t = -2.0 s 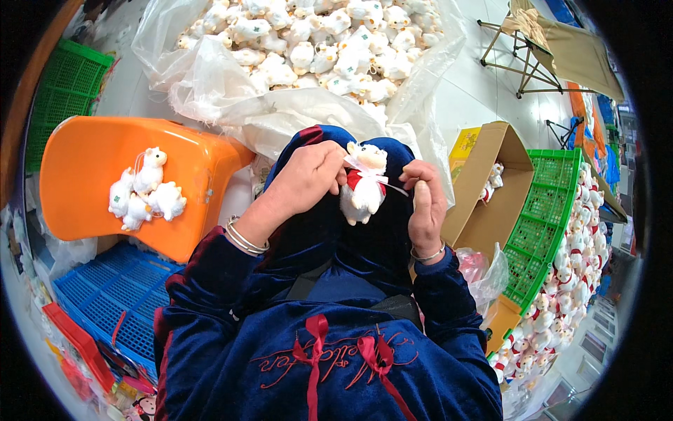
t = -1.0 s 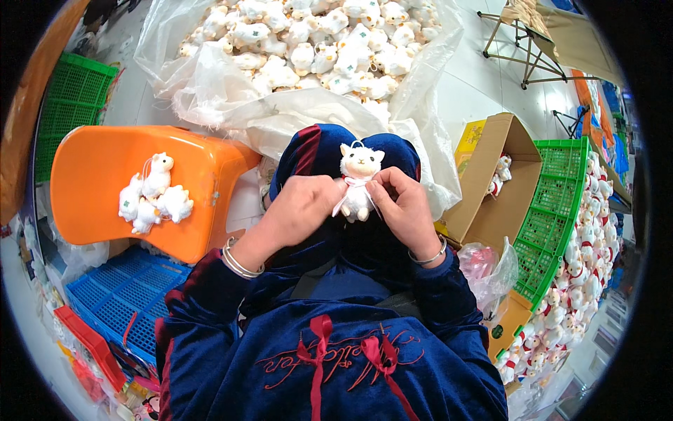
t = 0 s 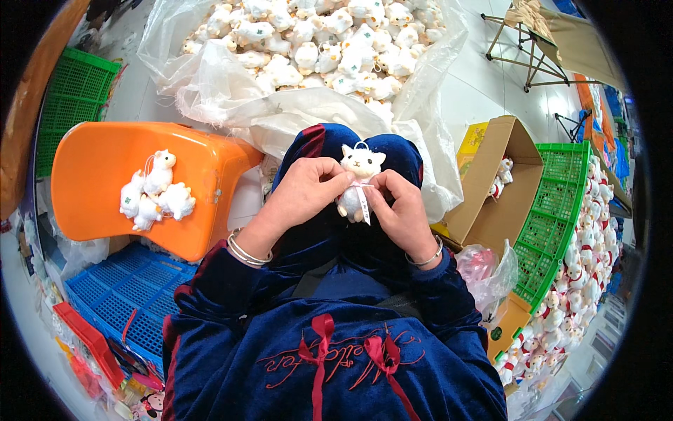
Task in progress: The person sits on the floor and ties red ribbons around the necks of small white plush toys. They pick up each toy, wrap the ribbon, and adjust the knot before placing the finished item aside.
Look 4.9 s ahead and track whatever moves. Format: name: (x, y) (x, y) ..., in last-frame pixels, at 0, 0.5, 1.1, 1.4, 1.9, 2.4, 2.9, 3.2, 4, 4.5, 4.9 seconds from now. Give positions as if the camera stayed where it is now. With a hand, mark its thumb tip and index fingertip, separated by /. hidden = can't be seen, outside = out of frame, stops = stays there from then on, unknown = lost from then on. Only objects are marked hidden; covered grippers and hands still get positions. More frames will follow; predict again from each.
left hand: (350, 176)/(341, 188) (352, 186)/(346, 185) (352, 189)/(348, 184) (351, 190)/(346, 189) (346, 184)/(340, 188) (346, 188)/(341, 192) (352, 190)/(345, 194) (355, 195)/(348, 198) (354, 196)/(347, 196) (350, 191)/(340, 194) (356, 197)/(349, 199)
right hand: (365, 191)/(372, 190) (366, 193)/(373, 191) (365, 194)/(373, 193) (366, 195)/(373, 193) (364, 195)/(370, 194) (368, 194)/(371, 195) (364, 212)/(378, 212) (377, 206)/(384, 206) (374, 200)/(377, 201) (368, 199)/(375, 202) (378, 192)/(385, 194)

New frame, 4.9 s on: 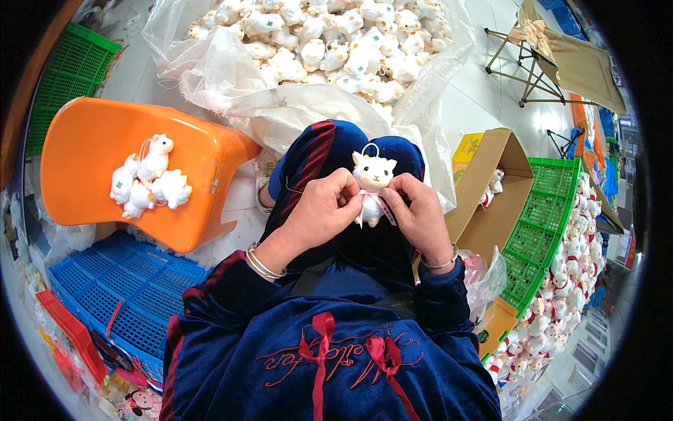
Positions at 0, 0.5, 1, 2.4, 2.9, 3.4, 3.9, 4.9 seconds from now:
thin pale pink ribbon: (371, 195) (375, 207) (376, 202) (377, 192) (373, 189) (372, 188) (381, 198) (392, 205)
left hand: (360, 195)/(353, 197) (369, 209)/(360, 210) (365, 212)/(355, 209) (375, 198)/(372, 198) (370, 193)/(366, 196) (371, 193)/(366, 198) (374, 195)/(369, 194) (375, 200)/(367, 203)
right hand: (382, 192)/(388, 194) (387, 204)/(390, 207) (387, 202)/(388, 208) (383, 198)/(383, 190) (377, 195)/(379, 190) (383, 192)/(380, 191) (390, 204)/(392, 208) (413, 206)/(415, 195)

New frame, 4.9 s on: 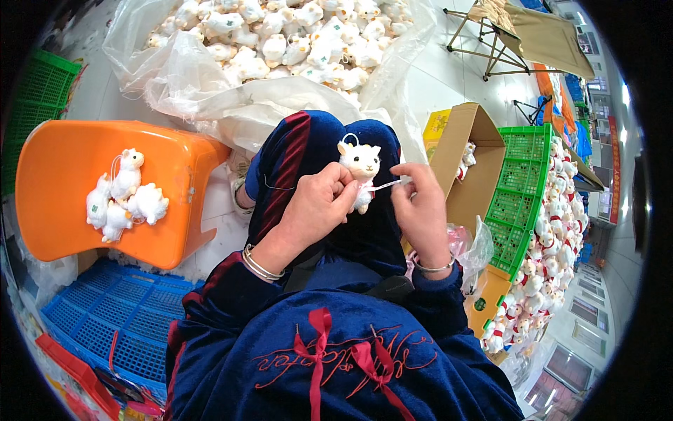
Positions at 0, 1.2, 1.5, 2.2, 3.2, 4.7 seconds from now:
white plush lamb with red cape: (359, 177) (352, 178) (351, 177) (351, 176) (349, 173) (348, 167)
thin pale pink ribbon: (374, 187) (355, 186) (355, 184) (354, 182) (353, 178) (347, 174)
left hand: (356, 185)/(349, 189) (338, 182)/(341, 188) (341, 184)/(341, 187) (344, 184)/(338, 189) (348, 181)/(346, 184) (349, 178)/(346, 183)
right hand: (395, 185)/(396, 175) (371, 180)/(367, 184) (366, 185)/(363, 181) (363, 183)/(363, 187) (363, 178)/(364, 177) (353, 178)/(352, 169)

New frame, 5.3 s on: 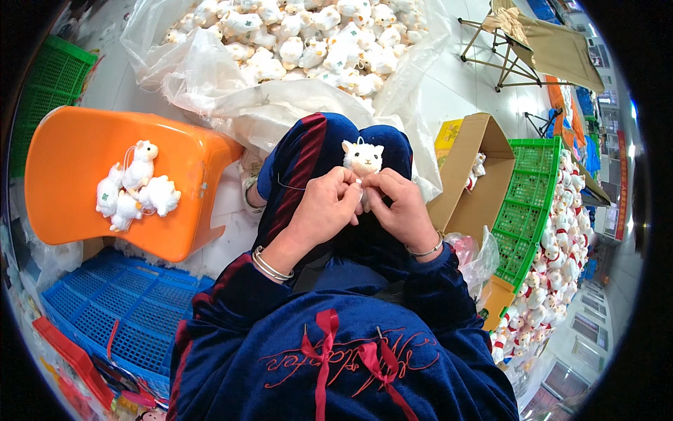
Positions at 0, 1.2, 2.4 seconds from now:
right hand: (366, 192)/(366, 183) (374, 182)/(375, 185) (377, 182)/(372, 186)

